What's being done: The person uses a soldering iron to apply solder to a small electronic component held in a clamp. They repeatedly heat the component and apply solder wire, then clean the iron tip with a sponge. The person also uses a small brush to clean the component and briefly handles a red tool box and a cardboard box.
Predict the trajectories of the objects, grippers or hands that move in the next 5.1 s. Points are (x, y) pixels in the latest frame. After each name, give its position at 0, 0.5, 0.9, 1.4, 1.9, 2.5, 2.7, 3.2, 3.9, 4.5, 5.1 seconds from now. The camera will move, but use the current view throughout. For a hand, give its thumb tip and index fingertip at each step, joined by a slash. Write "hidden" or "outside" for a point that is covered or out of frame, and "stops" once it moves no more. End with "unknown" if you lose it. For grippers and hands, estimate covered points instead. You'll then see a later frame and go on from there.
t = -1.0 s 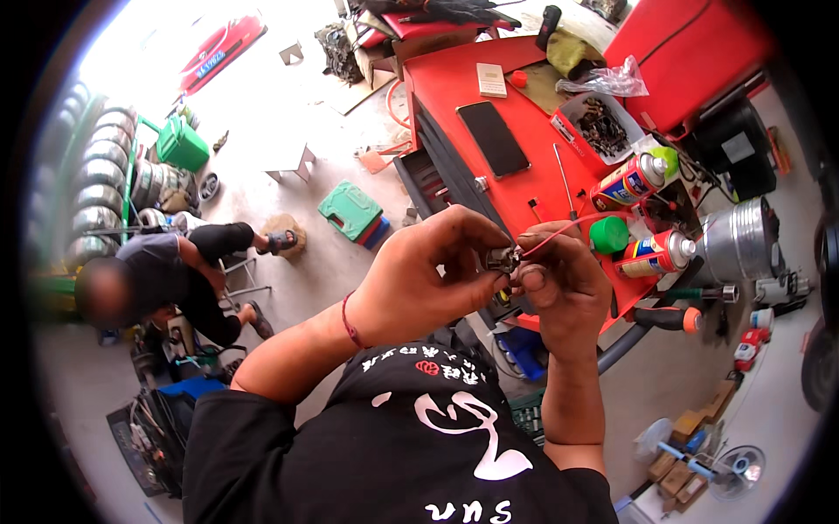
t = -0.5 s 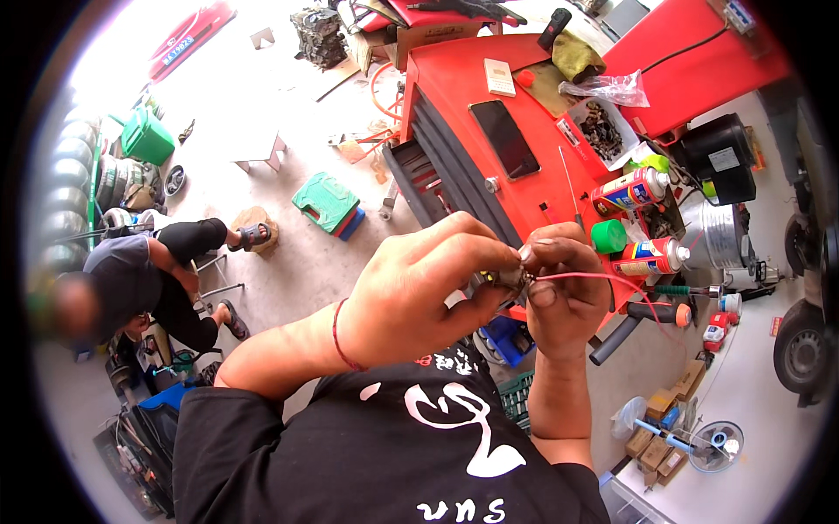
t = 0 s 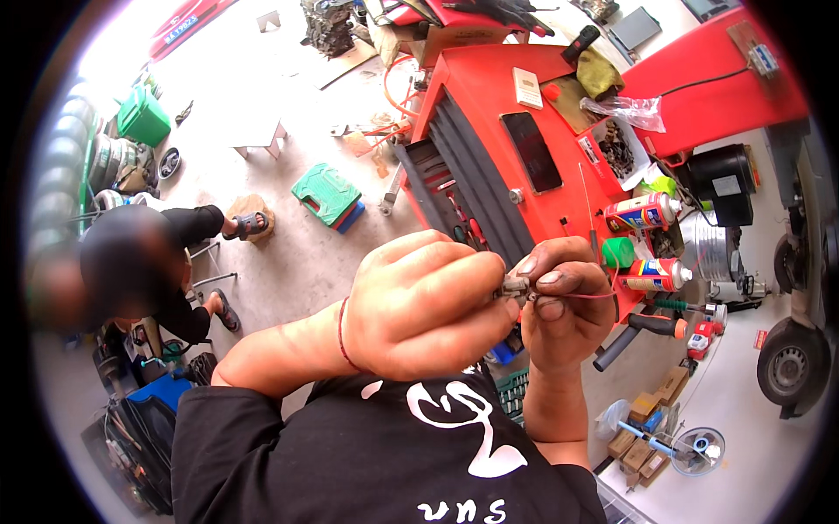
small metal component with red wire: (515, 284) (470, 309) (387, 398) (294, 470) (250, 502) outside outside outside outside outside outside
left hand: (481, 301)/(510, 300) (452, 327)/(469, 335) (403, 409)/(378, 409) (299, 471)/(291, 468) (251, 499)/(246, 496) outside outside outside outside outside outside
right hand: (545, 316)/(545, 276) (482, 321)/(480, 289) (398, 382)/(389, 373) (285, 461)/(280, 451) (231, 496)/(229, 491) outside outside outside outside outside outside

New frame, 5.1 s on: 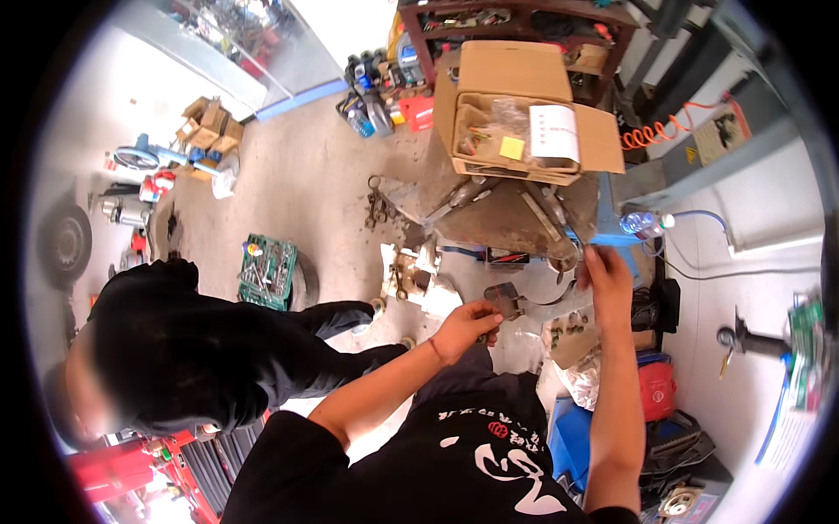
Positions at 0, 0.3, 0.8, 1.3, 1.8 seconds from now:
small metal component with red wire: (490, 324) (445, 327) (459, 315) (464, 312) (467, 312)
clear plastic bag of small colored parts: (507, 115) (496, 109) (499, 101) (493, 101) (477, 103)
left hand: (501, 317)/(502, 317) (454, 322)/(456, 323) (463, 309)/(464, 309) (465, 299)/(467, 302) (463, 300)/(466, 303)
right hand: (590, 251)/(585, 254) (495, 138)/(494, 122) (522, 107)/(521, 103) (513, 108)/(513, 104) (497, 112)/(490, 99)

